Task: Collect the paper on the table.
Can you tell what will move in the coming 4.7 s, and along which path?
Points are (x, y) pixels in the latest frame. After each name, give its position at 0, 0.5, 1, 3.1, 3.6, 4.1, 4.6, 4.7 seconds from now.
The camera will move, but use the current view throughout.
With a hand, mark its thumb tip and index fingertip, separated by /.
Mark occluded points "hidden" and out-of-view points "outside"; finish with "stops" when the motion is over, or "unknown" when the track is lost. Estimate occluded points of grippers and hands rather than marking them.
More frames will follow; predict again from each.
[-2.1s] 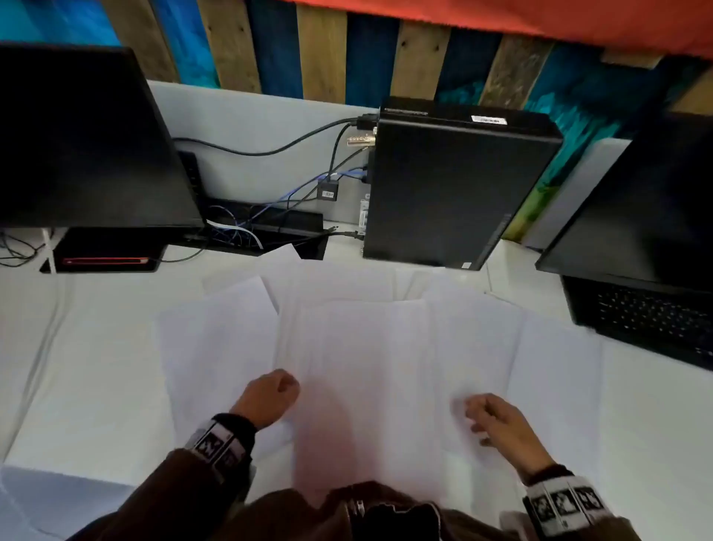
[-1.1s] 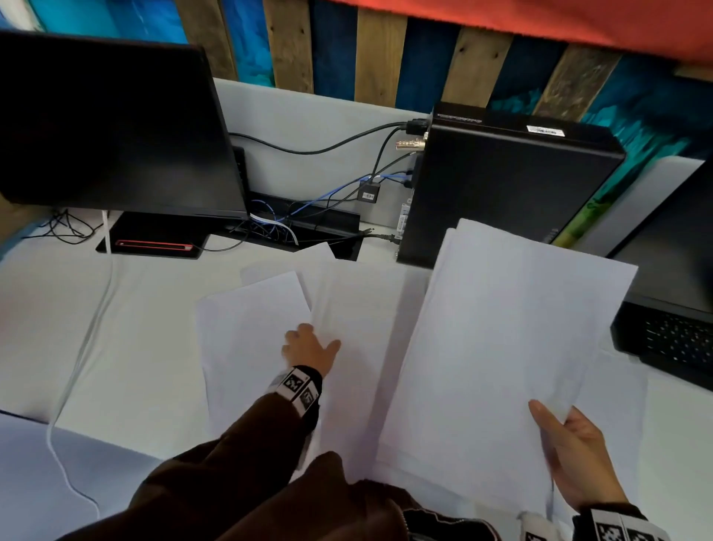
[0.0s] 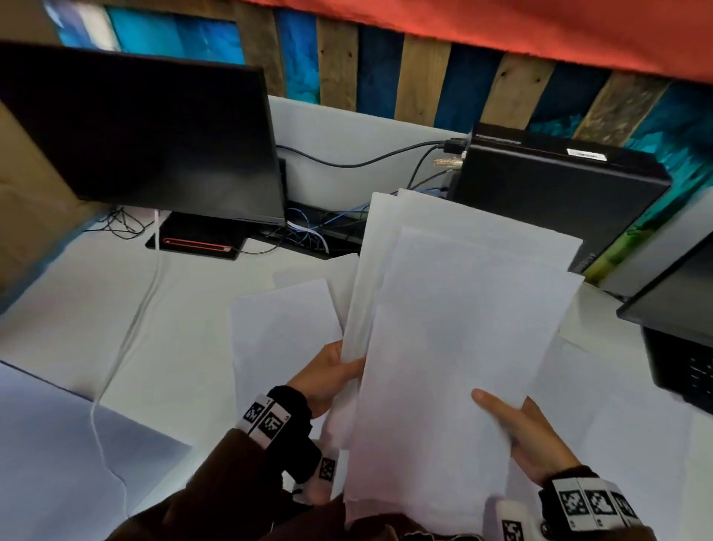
stack of white paper sheets: (446, 368) (467, 353) (447, 347) (336, 317) (339, 319) (342, 320) (533, 408) (539, 413)
left hand: (381, 360)/(387, 352) (292, 356)/(253, 354) (253, 364)/(256, 371) unknown
right hand: (474, 394)/(470, 375) (493, 376)/(484, 366) (472, 365)/(479, 362) (413, 336)/(411, 316) (548, 419)/(579, 422) (556, 440)/(558, 437) (601, 430)/(589, 418) (665, 433)/(609, 414)

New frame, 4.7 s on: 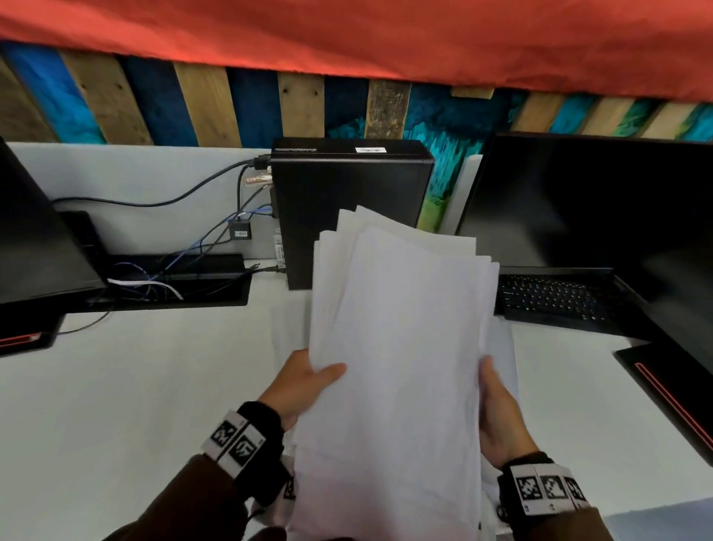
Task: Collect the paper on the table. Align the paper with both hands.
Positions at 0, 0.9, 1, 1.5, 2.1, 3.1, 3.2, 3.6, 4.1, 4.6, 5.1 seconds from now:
stack of white paper sheets: (396, 379) (509, 368) (491, 368) (365, 361) (293, 356) (377, 355) (365, 350) (316, 224) (277, 280) (284, 302) (277, 340)
left hand: (344, 362)/(347, 352) (313, 381)/(277, 372) (308, 380)/(291, 377) (296, 352)/(309, 355) (250, 403)/(247, 376) (311, 352)/(318, 350) (299, 354)/(306, 348) (234, 304)/(222, 285) (225, 307)/(206, 281) (248, 320)/(230, 296) (235, 324)/(221, 302)
right hand: (478, 354)/(446, 356) (525, 408)/(526, 398) (513, 399)/(510, 389) (417, 356)/(405, 349) (482, 392)/(511, 390) (461, 339)/(427, 346) (433, 337)/(409, 341) (368, 303)/(374, 280) (331, 308)/(335, 289) (327, 326)/(336, 303) (332, 330)/(336, 311)

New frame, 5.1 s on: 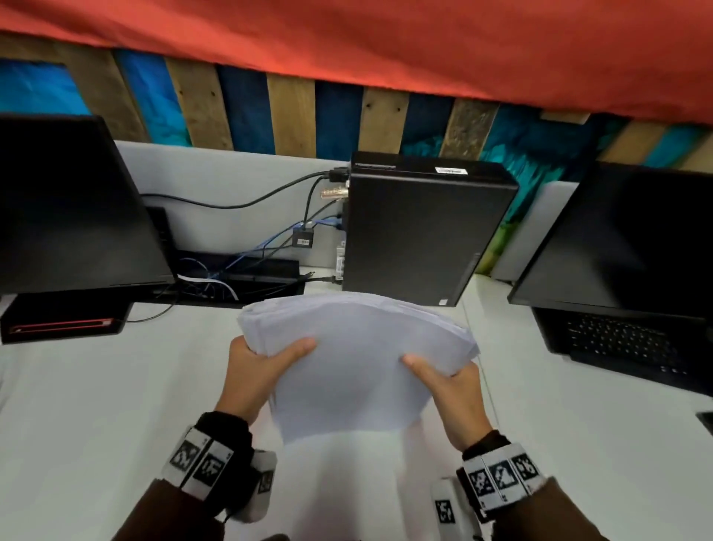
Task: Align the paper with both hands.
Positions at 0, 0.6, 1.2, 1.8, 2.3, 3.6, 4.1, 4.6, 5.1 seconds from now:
stack of white paper sheets: (354, 366) (345, 366) (332, 389) (350, 352) (356, 291) (348, 382) (355, 388) (345, 376) (370, 346)
left hand: (317, 345)/(302, 320) (268, 286)/(279, 271) (252, 373)/(252, 373) (277, 375)/(258, 343) (265, 324)/(250, 304) (290, 338)/(259, 303) (337, 355)/(336, 353) (311, 356)/(310, 352) (342, 366)/(330, 354)
right hand: (407, 360)/(415, 342) (402, 334)/(399, 324) (421, 389)/(473, 340) (425, 381)/(438, 350) (451, 337)/(462, 312) (421, 373)/(421, 364) (394, 341)/(387, 334) (387, 372)/(384, 356) (391, 373)/(397, 356)

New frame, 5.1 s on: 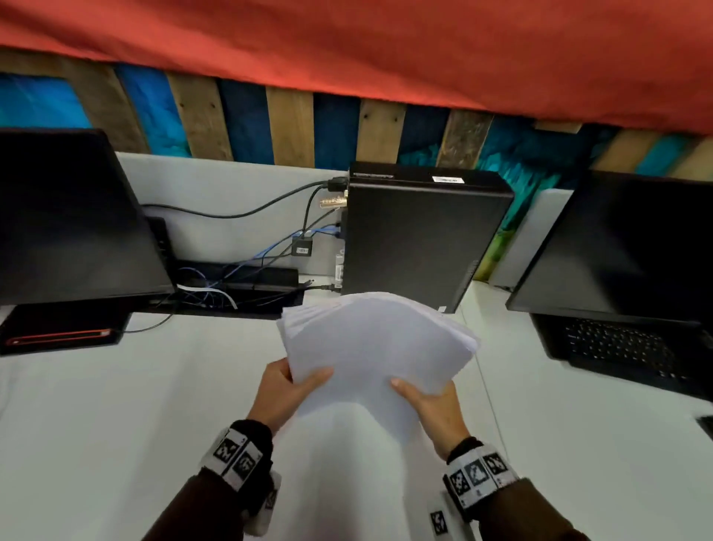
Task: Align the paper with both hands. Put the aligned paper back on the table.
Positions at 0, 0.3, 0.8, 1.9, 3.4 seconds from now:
stack of white paper sheets: (370, 355) (388, 257) (359, 309) (364, 366) (190, 409)
left hand: (343, 375)/(330, 363) (327, 299)/(315, 277) (316, 329)/(312, 318) (283, 287)/(312, 306) (126, 412)/(112, 414)
right hand: (391, 382)/(398, 364) (427, 307)/(433, 294) (399, 343)/(402, 336) (448, 309)/(428, 315) (215, 422)/(228, 427)

